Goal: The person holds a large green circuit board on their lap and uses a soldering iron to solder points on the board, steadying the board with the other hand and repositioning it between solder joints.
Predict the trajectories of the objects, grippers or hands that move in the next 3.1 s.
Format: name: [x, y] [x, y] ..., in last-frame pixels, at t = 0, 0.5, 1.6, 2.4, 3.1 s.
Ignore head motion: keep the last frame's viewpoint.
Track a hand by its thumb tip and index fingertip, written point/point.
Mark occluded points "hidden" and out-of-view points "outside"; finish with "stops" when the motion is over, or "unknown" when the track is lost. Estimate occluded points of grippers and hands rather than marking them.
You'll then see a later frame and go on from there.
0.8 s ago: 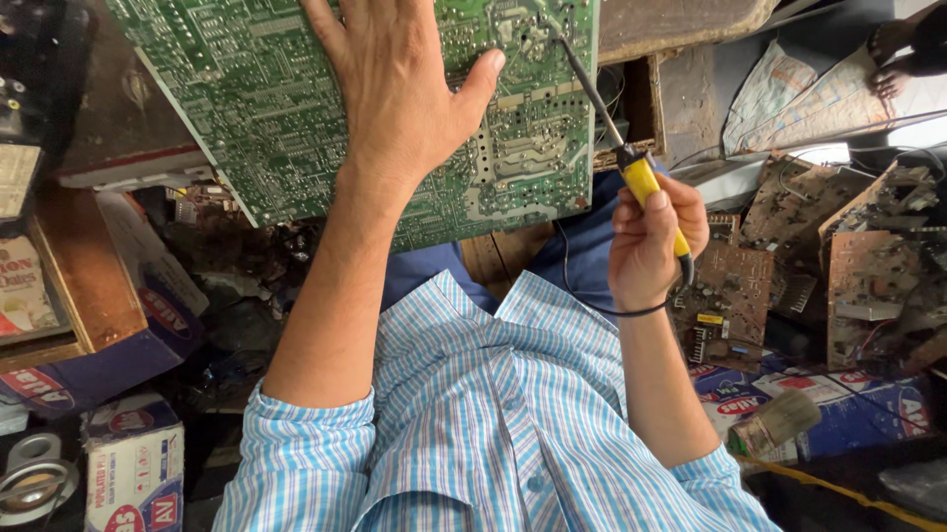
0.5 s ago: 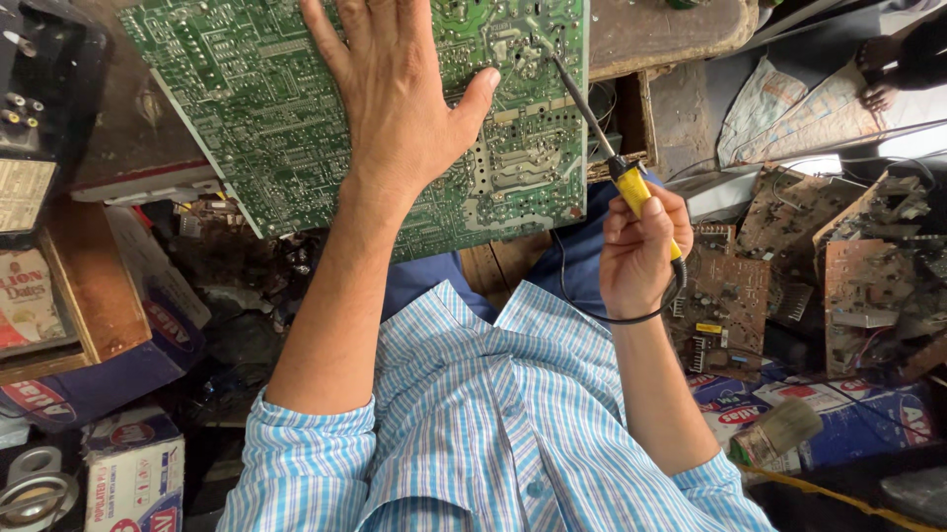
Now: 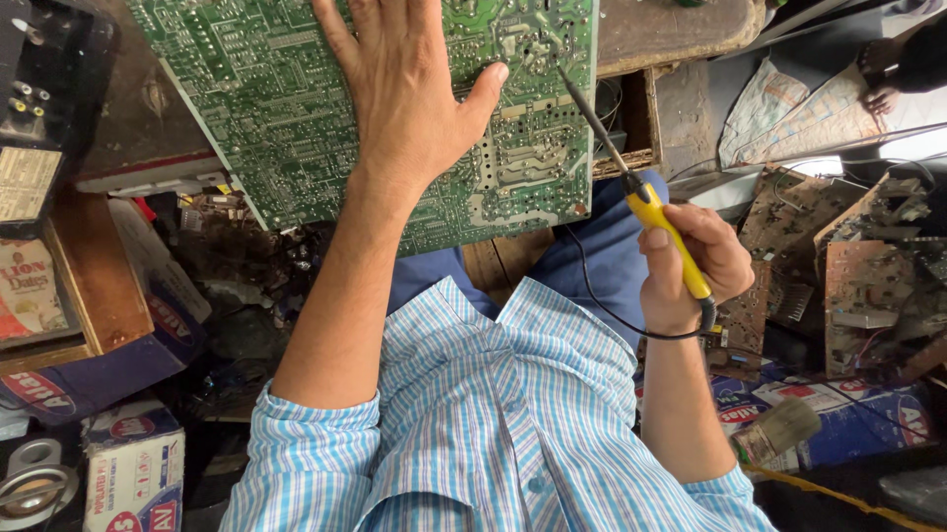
yellow-handled soldering iron: [642, 199] [635, 176] [633, 180] [745, 138] [761, 68]
right hand: [662, 225]/[672, 216] [668, 194]/[661, 182] [661, 195]/[654, 182] [771, 157]/[763, 153] [787, 68]/[787, 74]

